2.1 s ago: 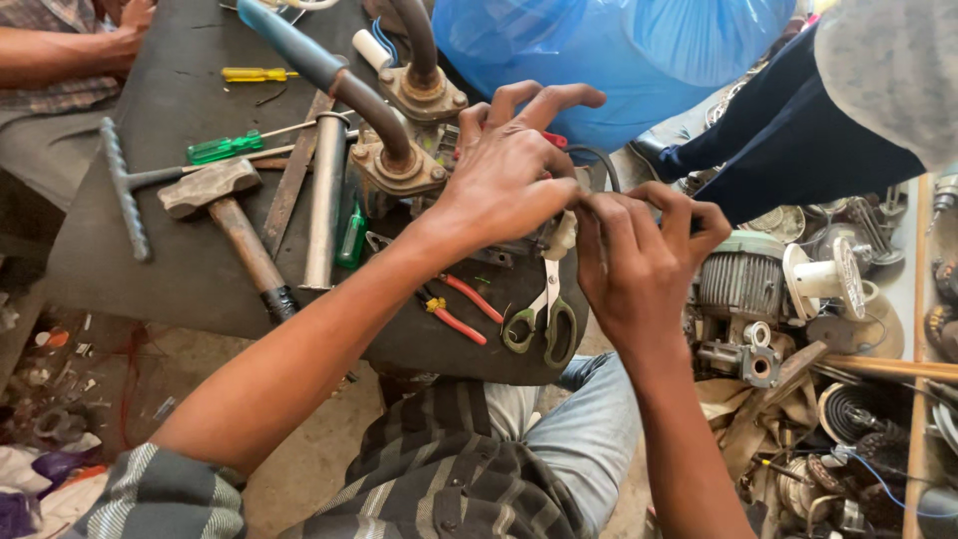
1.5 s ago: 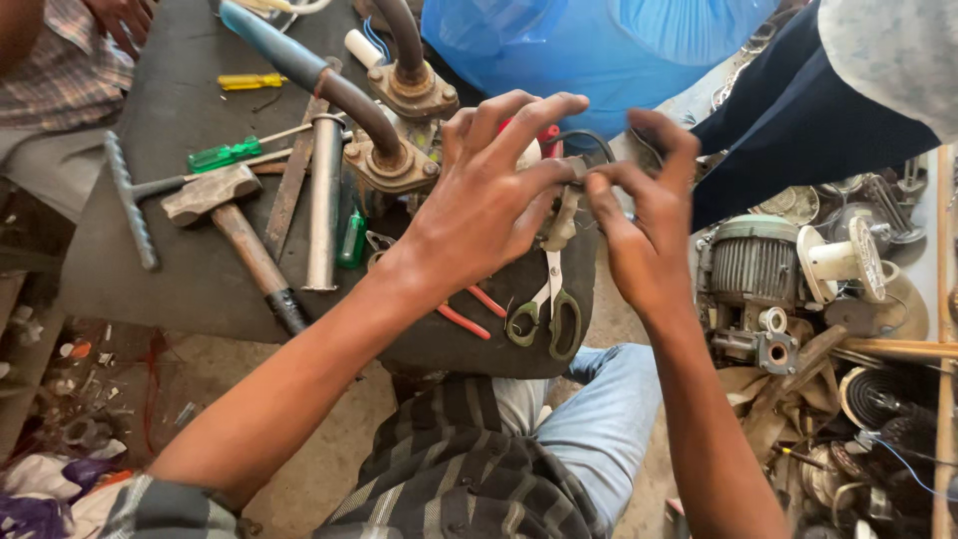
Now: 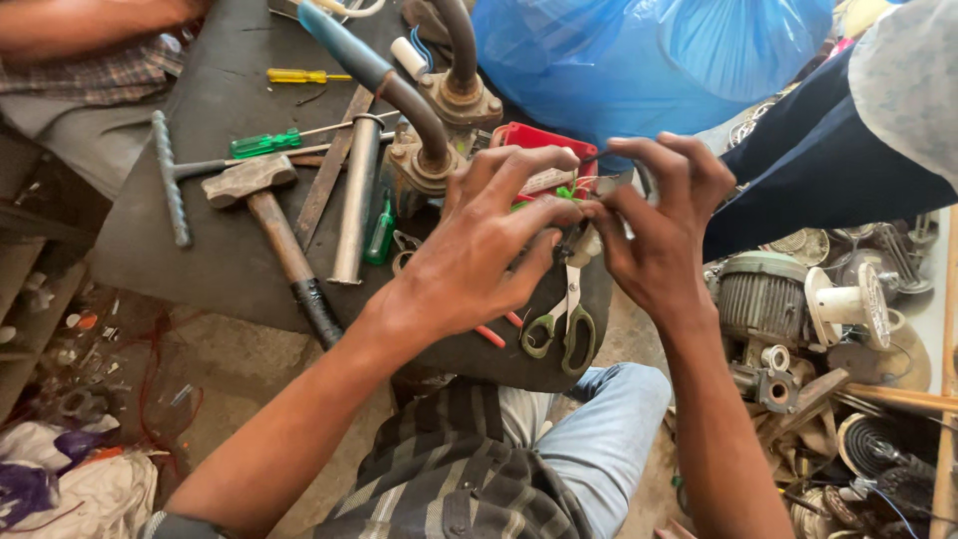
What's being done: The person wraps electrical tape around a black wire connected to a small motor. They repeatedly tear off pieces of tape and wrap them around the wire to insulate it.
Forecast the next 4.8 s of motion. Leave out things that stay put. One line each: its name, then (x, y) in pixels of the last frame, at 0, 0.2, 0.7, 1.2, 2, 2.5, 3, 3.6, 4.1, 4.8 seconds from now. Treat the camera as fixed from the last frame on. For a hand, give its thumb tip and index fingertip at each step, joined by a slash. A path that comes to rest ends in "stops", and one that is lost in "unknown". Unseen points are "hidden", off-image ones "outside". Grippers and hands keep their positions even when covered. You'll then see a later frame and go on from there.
roll of black electrical tape: (406, 264) (408, 265) (413, 268) (489, 327) (524, 359) (506, 372) (491, 385) (476, 357) (503, 339) (500, 314)
black motor wire: (626, 157) (628, 158) (633, 162) (659, 160) stops
left hand: (554, 239)/(582, 214) (529, 191)/(555, 171) (408, 289)/(400, 262) (487, 362)/(490, 331) (524, 379)/(502, 377) (516, 393)/(501, 380) (488, 422)/(499, 394) (477, 391)/(474, 365) (523, 381)/(510, 332) (522, 358)/(533, 302)
right hand: (585, 203)/(603, 201) (578, 200)/(601, 199) (592, 208)/(601, 194) (540, 350)/(543, 320) (585, 371)/(586, 379) (574, 367)/(595, 323) (527, 408)/(523, 330) (550, 371)/(563, 343) (588, 367)/(622, 357) (546, 339)/(547, 283)

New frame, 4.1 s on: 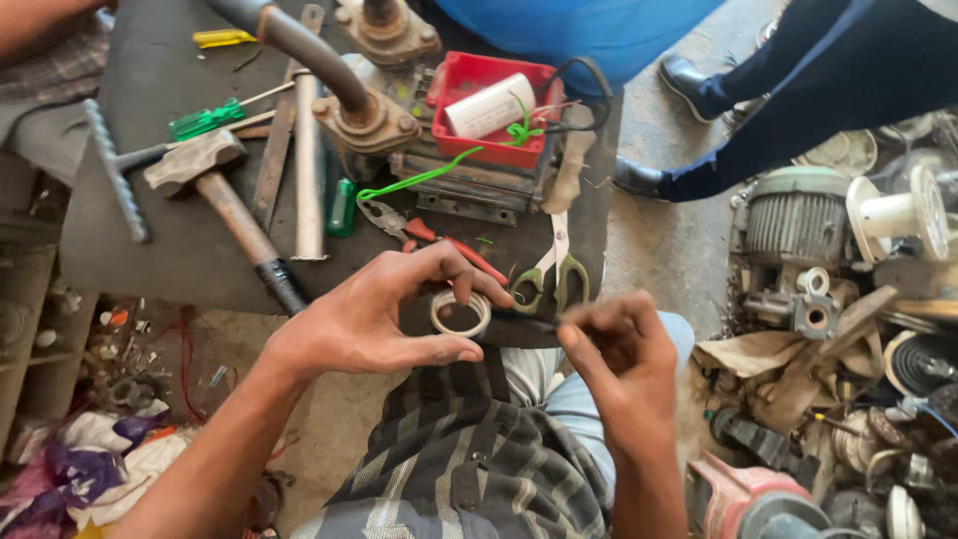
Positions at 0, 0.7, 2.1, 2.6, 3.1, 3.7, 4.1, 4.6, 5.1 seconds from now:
roll of black electrical tape: (460, 313) (454, 286) hidden hidden hidden (353, 255) (353, 255) (353, 255) hidden
strip of black tape: hidden hidden hidden hidden (564, 355) (530, 314) (522, 315) (513, 345) (551, 181)
left hand: (476, 357)/(459, 305) (471, 332)/(479, 270) (479, 507)/(456, 467) (382, 356)/(374, 320) (416, 247)/(402, 199) (538, 299)/(533, 305) (522, 322)/(515, 321) (489, 370)/(495, 352) (493, 181)/(501, 131)
right hand: (565, 331)/(600, 317) (504, 308)/(494, 248) (539, 460)/(562, 456) (735, 407)/(735, 392) (576, 360)/(574, 339) (517, 354)/(545, 286) (510, 363)/(542, 283) (528, 360)/(522, 333) (563, 199)/(566, 198)

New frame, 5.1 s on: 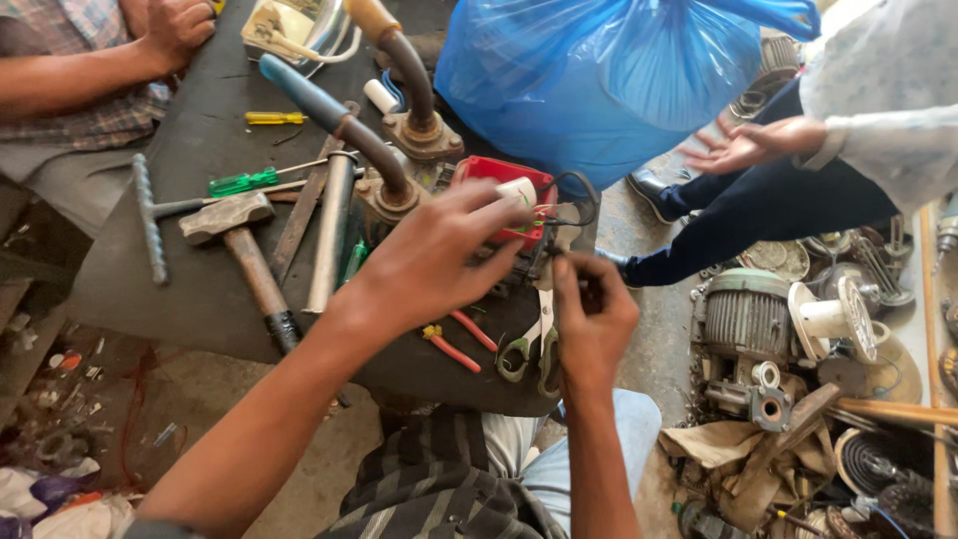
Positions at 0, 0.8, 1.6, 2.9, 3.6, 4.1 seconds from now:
strip of black tape: (551, 253) (550, 223) (552, 236) (555, 218) (552, 229) (554, 242)
left hand: (512, 249)/(522, 210) (535, 225)/(529, 210) (540, 249)/(530, 226) (540, 223)/(537, 206) (538, 214)/(545, 198) (537, 199)/(536, 188)
right hand: (560, 269)/(563, 268) (547, 238)/(549, 228) (548, 246)/(551, 246) (576, 241)/(608, 212) (550, 250)/(591, 223) (557, 257)/(596, 230)

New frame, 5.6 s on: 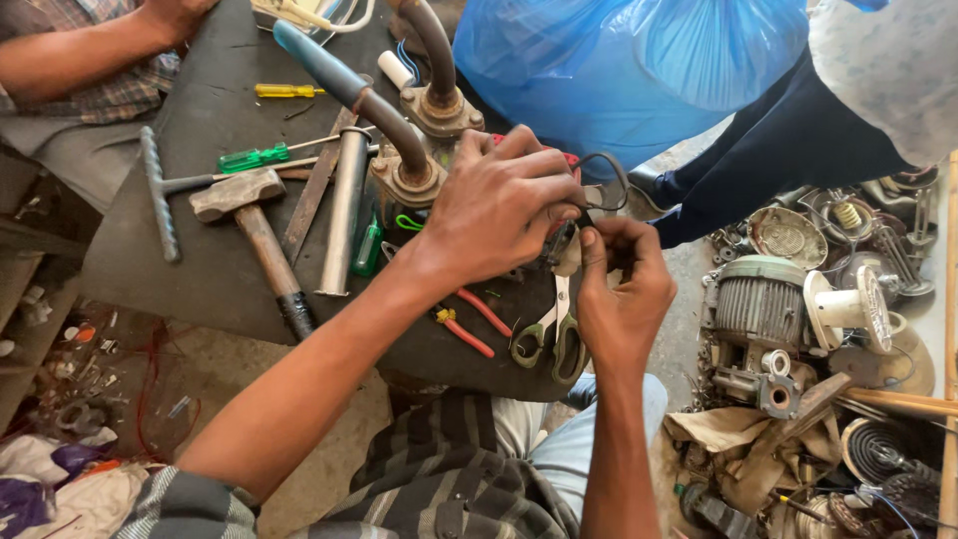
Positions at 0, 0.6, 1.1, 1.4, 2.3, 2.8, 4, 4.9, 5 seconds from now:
strip of black tape: (582, 219) (581, 233) (572, 238) (565, 233) (592, 220) (580, 224) (586, 232) (590, 228) (588, 220)
left hand: (571, 216)/(573, 199) (570, 224)/(575, 218) (557, 232)/(564, 217) (553, 243)/(568, 217) (566, 215)/(556, 213) (579, 210)/(558, 203) (574, 233)/(568, 229) (565, 224)/(563, 225) (567, 219)/(561, 217)
right hand: (587, 231)/(601, 227) (582, 246)/(588, 253) (572, 254)/(580, 259) (559, 239)/(570, 249) (609, 232)/(620, 223) (574, 227)/(597, 189) (578, 245)/(589, 247) (608, 240)/(609, 234) (604, 244)/(614, 231)

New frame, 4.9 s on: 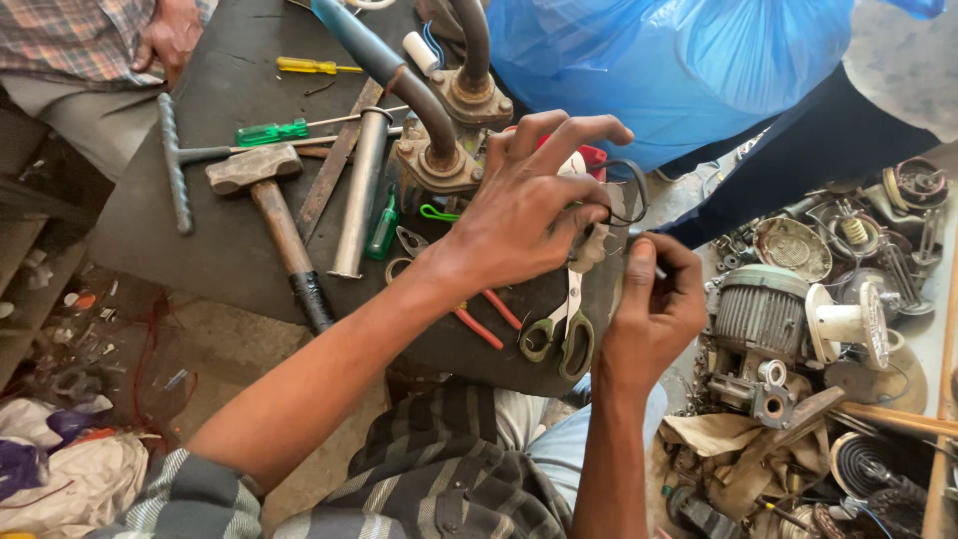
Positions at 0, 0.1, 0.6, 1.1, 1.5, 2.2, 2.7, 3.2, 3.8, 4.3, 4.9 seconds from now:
black motor wire: (639, 178) (639, 172) (642, 181) (636, 178) (642, 169) (646, 174) (627, 178) (646, 188) (646, 199) (643, 167) (640, 196)
strip of black tape: (618, 223) (616, 215) (628, 215) (618, 217) (617, 210) (615, 224) (597, 228) (617, 222) (634, 216) (621, 212) (623, 228)
left hand: (593, 217)/(591, 219) (595, 213)/(588, 210) (612, 223)/(607, 215) (609, 214)/(604, 204) (593, 221)/(596, 199) (595, 227)/(597, 213) (582, 236)/(591, 222) (598, 243)/(599, 217) (600, 213)/(619, 207) (614, 207)/(608, 191) (611, 222)/(613, 218)
right hand: (636, 237)/(637, 231) (631, 240)/(641, 228) (609, 239)/(633, 213) (605, 232)/(627, 209) (607, 219)/(626, 202) (610, 240)/(620, 238) (591, 237)/(600, 239) (625, 248)/(617, 230) (644, 222)/(653, 221) (617, 224)/(627, 207) (621, 238)/(636, 232)

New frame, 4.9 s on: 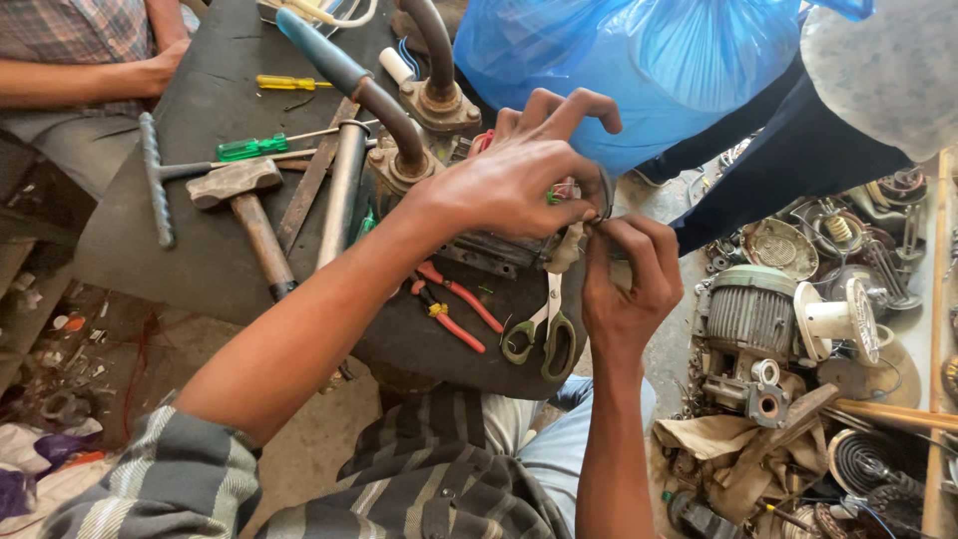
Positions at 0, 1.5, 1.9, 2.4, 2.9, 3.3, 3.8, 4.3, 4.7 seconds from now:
black motor wire: (608, 190) (609, 177) (616, 184) (606, 175) (610, 172) (619, 176) (604, 169) (602, 168) (617, 174)
left hand: (582, 217)/(584, 213) (566, 224)/(576, 215) (572, 244)/(597, 218) (561, 223)/(576, 215) (552, 222)/(575, 212) (562, 222)/(572, 215) (559, 222)/(570, 219) (553, 222)/(544, 216) (499, 172)/(521, 153)
right hand: (593, 232)/(605, 225) (667, 245)/(617, 225) (624, 259)/(622, 242) (591, 236)/(602, 222) (590, 210)/(591, 234) (619, 234)/(617, 229) (585, 236)/(595, 217) (590, 212)/(578, 200) (598, 215)/(599, 220)

